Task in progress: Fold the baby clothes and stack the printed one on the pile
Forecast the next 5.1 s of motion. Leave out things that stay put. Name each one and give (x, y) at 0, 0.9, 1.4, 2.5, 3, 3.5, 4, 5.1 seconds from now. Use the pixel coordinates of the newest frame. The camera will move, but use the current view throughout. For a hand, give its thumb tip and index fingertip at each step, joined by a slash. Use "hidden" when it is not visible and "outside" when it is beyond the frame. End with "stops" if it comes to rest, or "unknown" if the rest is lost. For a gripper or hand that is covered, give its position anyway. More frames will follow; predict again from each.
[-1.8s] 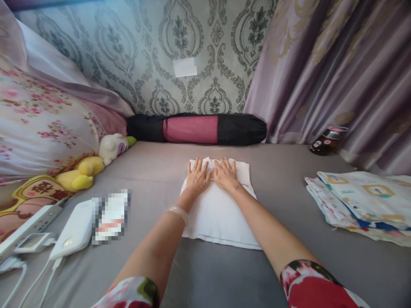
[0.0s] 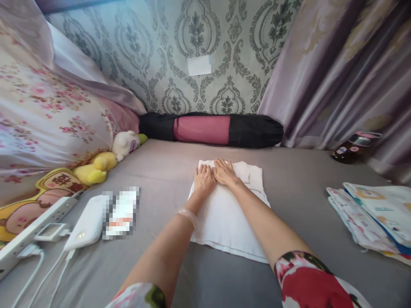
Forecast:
left hand: (212, 171)/(211, 169) (218, 175)/(215, 168) (213, 179)/(207, 169) (187, 224)/(186, 210) (188, 228)/(184, 211) (180, 233)/(189, 216) (183, 225)/(191, 220) (192, 194)/(191, 199)
right hand: (214, 168)/(214, 162) (240, 173)/(241, 166) (243, 187)/(243, 174) (282, 247)/(268, 241) (281, 247)/(274, 237) (284, 255)/(274, 244) (300, 251)/(281, 242) (278, 205)/(277, 209)

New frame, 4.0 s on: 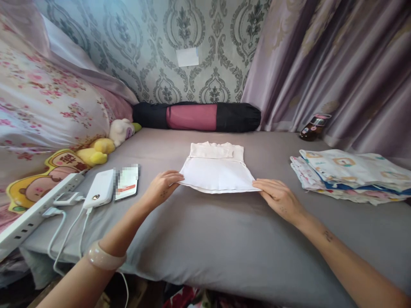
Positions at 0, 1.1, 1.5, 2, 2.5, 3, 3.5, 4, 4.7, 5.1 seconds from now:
left hand: (180, 182)/(186, 181) (186, 164)/(186, 169) (190, 153)/(191, 155) (192, 153)/(191, 154) (191, 153)/(190, 155) (214, 161)/(213, 156) (213, 163)/(214, 157) (210, 161)/(206, 156) (198, 162)/(196, 157) (198, 162)/(196, 156)
right hand: (263, 189)/(251, 187) (253, 168)/(252, 172) (248, 157)/(248, 159) (246, 155)/(247, 157) (246, 157)/(248, 158) (219, 161)/(217, 154) (216, 163)/(214, 155) (221, 162)/(224, 154) (230, 162)/(235, 156) (235, 162)/(242, 155)

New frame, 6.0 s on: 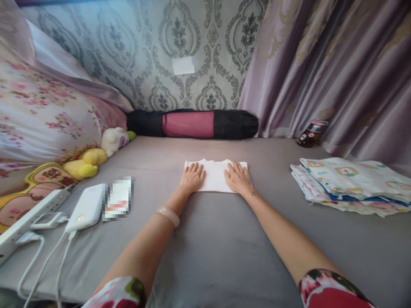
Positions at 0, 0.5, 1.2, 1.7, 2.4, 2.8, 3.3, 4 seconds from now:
left hand: (204, 172)/(202, 166) (213, 174)/(210, 167) (199, 178)/(197, 172) (191, 177)/(189, 172) (186, 176)/(185, 173) (184, 175)/(183, 173) (180, 175)/(182, 172) (180, 171)/(182, 169)
right hand: (226, 171)/(229, 164) (216, 171)/(218, 164) (214, 170)/(215, 163) (206, 170)/(209, 163) (198, 169)/(202, 162) (190, 170)/(193, 162) (188, 170)/(190, 164) (183, 173)/(183, 164)

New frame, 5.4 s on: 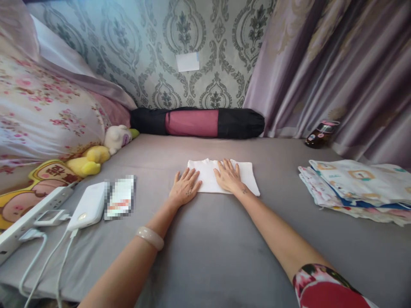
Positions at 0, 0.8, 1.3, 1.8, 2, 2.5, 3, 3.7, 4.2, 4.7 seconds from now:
white baby shirt: (222, 177) (222, 177) (222, 177) (221, 176) (221, 176) (220, 177) (222, 169) (225, 173) (223, 190) (221, 187)
left hand: (200, 182)/(199, 172) (200, 182)/(199, 173) (200, 171)/(198, 172) (198, 167)/(197, 163) (197, 167)/(199, 161) (197, 167)/(199, 164) (196, 153)/(197, 150) (191, 168)/(196, 168) (183, 200)/(194, 198) (220, 186)/(220, 174)
right hand: (216, 170)/(218, 162) (227, 172)/(231, 164) (238, 171)/(242, 168) unknown

